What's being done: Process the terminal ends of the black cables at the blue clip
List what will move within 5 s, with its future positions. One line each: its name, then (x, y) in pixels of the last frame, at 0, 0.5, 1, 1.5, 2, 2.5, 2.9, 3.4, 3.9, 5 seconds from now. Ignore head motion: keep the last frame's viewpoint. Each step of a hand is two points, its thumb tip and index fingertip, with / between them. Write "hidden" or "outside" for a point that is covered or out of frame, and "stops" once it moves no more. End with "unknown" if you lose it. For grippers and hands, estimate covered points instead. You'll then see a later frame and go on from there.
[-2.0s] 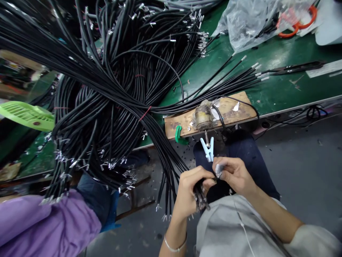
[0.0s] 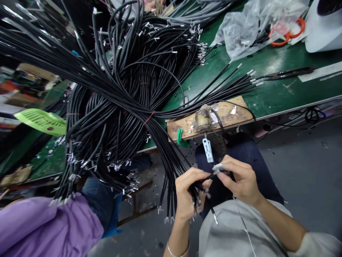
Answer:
left hand: (211, 181)/(212, 179) (214, 180)/(213, 182) (221, 181)/(221, 185) (217, 174)/(215, 177) (210, 174)/(212, 187) (211, 175)/(213, 182) (208, 173)/(210, 184) (209, 175)/(211, 184) (210, 177)/(209, 180) (220, 179)/(220, 177)
right hand: (218, 175)/(214, 174) (218, 172)/(217, 177) (217, 163)/(216, 162) (219, 167)/(219, 171) (217, 171)/(212, 166) (214, 170)/(213, 172) (217, 168)/(221, 165) (214, 173)/(213, 178) (207, 140)/(209, 152) (218, 177)/(216, 176)

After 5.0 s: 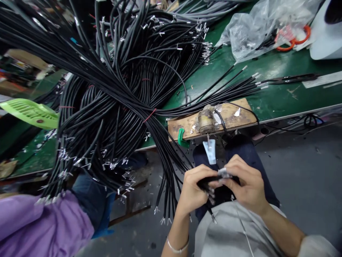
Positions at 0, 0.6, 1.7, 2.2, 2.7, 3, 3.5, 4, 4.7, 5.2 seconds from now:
left hand: (222, 182)/(222, 179) (216, 182)/(222, 177) (213, 178)/(215, 190) (214, 177)/(216, 182) (211, 174)/(210, 177) (212, 168)/(211, 172) (218, 178)/(219, 180) (216, 179)/(215, 178) (222, 182)/(221, 183) (217, 176)/(217, 183)
right hand: (220, 179)/(219, 179) (225, 174)/(227, 181) (218, 174)/(219, 173) (220, 171)/(218, 174) (215, 142)/(207, 152) (212, 141)/(204, 152) (222, 182)/(222, 175) (219, 170)/(220, 177) (218, 169)/(219, 167) (224, 173)/(223, 163)

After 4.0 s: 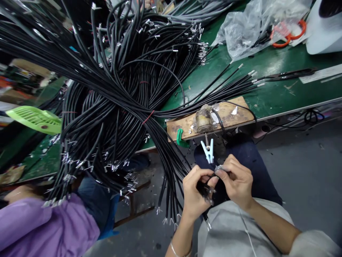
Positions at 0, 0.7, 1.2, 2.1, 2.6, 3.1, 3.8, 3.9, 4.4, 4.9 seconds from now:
left hand: (215, 178)/(214, 176) (221, 181)/(220, 182) (216, 175)/(217, 181) (213, 173)/(213, 183) (217, 179)/(213, 182) (210, 171)/(209, 171) (217, 179)/(215, 178) (216, 179)/(215, 177) (216, 174)/(216, 176) (211, 171)/(212, 186)
right hand: (218, 168)/(219, 176) (217, 167)/(218, 165) (222, 171)/(221, 162) (220, 170)/(216, 164) (214, 169)/(221, 179) (208, 141)/(202, 152) (215, 181)/(212, 178) (215, 173)/(213, 177) (220, 165)/(220, 176) (223, 163)/(215, 166)

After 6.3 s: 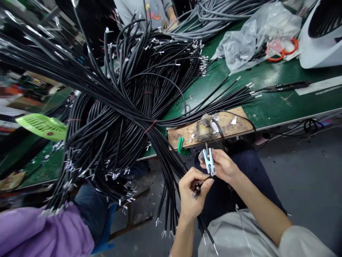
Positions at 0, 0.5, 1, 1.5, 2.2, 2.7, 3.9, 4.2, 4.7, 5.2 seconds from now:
left hand: (212, 179)/(210, 182) (214, 187)/(214, 188) (212, 190)/(212, 188) (212, 185)/(215, 195) (213, 183)/(213, 199) (211, 182)/(212, 195) (214, 185)/(218, 190) (209, 180)/(214, 185) (209, 180)/(213, 190) (216, 191)/(215, 194)
right hand: (211, 151)/(203, 161) (229, 163)/(227, 164) (217, 178)/(215, 183) (218, 177)/(215, 181) (217, 186)/(213, 179) (215, 179)/(217, 183) (223, 175)/(223, 176) (218, 176)/(222, 174) (210, 179)/(214, 182) (215, 185)/(219, 188)

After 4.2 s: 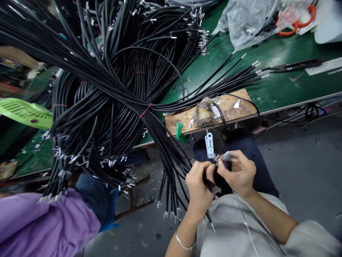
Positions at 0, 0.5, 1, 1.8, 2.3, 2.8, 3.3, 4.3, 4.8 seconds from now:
left hand: (209, 165)/(214, 170) (210, 165)/(213, 175) (217, 175)/(215, 178) (212, 164)/(212, 169) (217, 172)/(218, 172) (214, 167)/(215, 168) (215, 166)/(216, 169) (215, 169)/(209, 180) (216, 170)/(216, 172)
right hand: (218, 161)/(222, 159) (210, 164)/(214, 167) (216, 169)/(219, 173) (216, 131)/(205, 145) (217, 176)/(215, 173) (218, 160)/(221, 169) (220, 157)/(220, 166) (213, 160)/(217, 164) (219, 168)/(217, 170)

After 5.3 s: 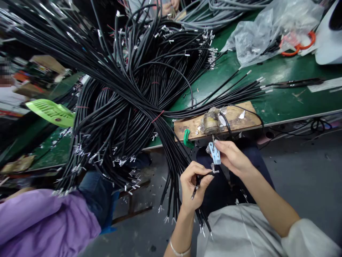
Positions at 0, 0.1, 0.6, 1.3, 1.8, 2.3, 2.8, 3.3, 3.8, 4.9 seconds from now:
left hand: (213, 175)/(210, 175) (214, 172)/(213, 171) (216, 175)/(216, 175) (216, 179)/(216, 180) (213, 173)/(217, 175) (218, 172)/(216, 180) (221, 180)/(215, 185) (216, 170)/(214, 174) (218, 170)/(216, 175) (214, 171)/(215, 188)
right hand: (213, 141)/(210, 154) (215, 140)/(209, 152) (233, 146)/(227, 150) (219, 170)/(221, 177) (220, 167)/(218, 170) (217, 166)/(221, 171) (219, 175)/(216, 176) (217, 139)/(212, 153) (223, 140)/(212, 151) (224, 164)/(218, 169)

